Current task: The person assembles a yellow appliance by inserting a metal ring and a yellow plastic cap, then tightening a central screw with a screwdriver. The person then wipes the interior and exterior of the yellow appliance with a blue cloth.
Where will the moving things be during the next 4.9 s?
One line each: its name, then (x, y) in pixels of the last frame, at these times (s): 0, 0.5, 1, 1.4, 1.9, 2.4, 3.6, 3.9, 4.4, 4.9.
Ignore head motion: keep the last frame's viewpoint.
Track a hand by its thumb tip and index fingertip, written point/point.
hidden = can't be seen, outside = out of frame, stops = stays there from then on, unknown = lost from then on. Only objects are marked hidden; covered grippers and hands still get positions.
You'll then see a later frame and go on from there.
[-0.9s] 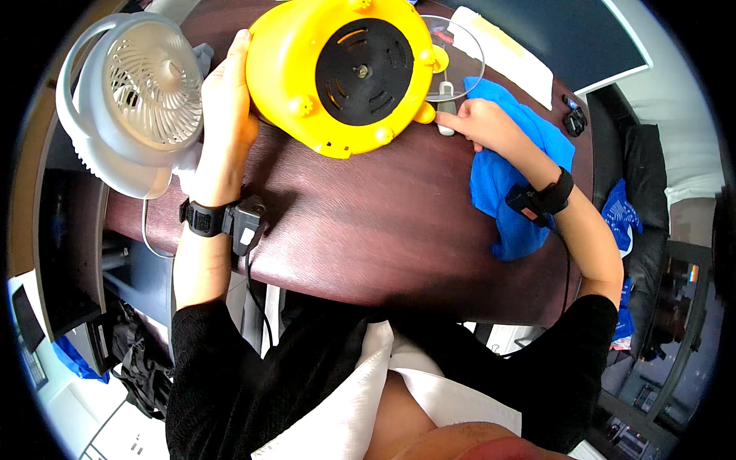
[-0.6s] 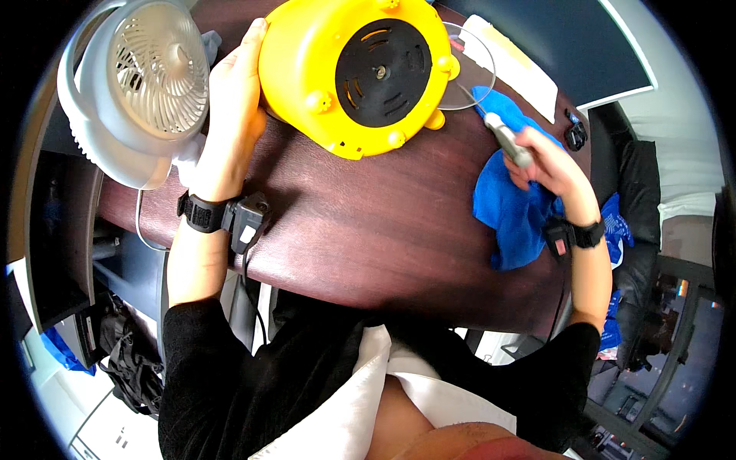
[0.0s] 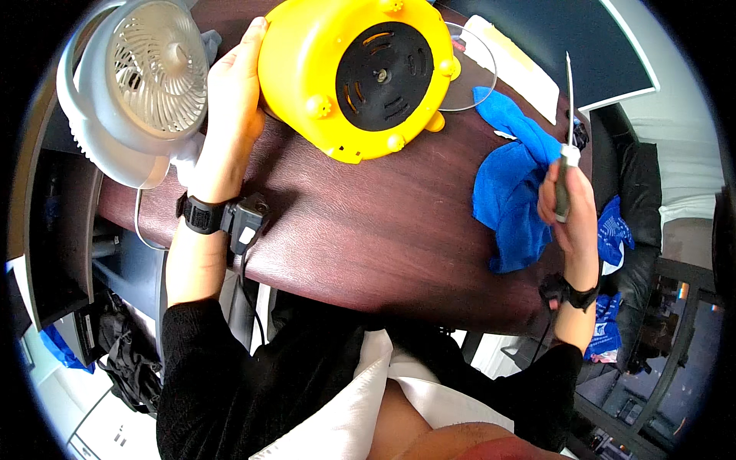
yellow electric cooker pot: (358, 74) (358, 76) (363, 80) (362, 78) (357, 77) (355, 74) (342, 64) (340, 64) (346, 74) (343, 79)
screwdriver with gray and white handle: (570, 147) (506, 119) (514, 110) (517, 100) (507, 132) (508, 129) (501, 97) (501, 95) (500, 112) (488, 86)
left hand: (255, 26)/(273, 33) (250, 30)/(268, 35) (254, 28)/(271, 34) (253, 30)/(271, 35) (252, 33)/(267, 39) (246, 31)/(265, 33) (242, 30)/(260, 31) (242, 29)/(260, 31) (243, 27)/(262, 27) (241, 25)/(251, 24)
right hand: (561, 170)/(551, 174) (517, 141)/(519, 105) (529, 128)/(522, 93) (529, 118)/(519, 81) (532, 162)/(520, 114) (530, 155)/(522, 111) (506, 117)/(502, 79) (508, 115)/(508, 80) (509, 132)/(512, 102) (500, 105)/(495, 72)

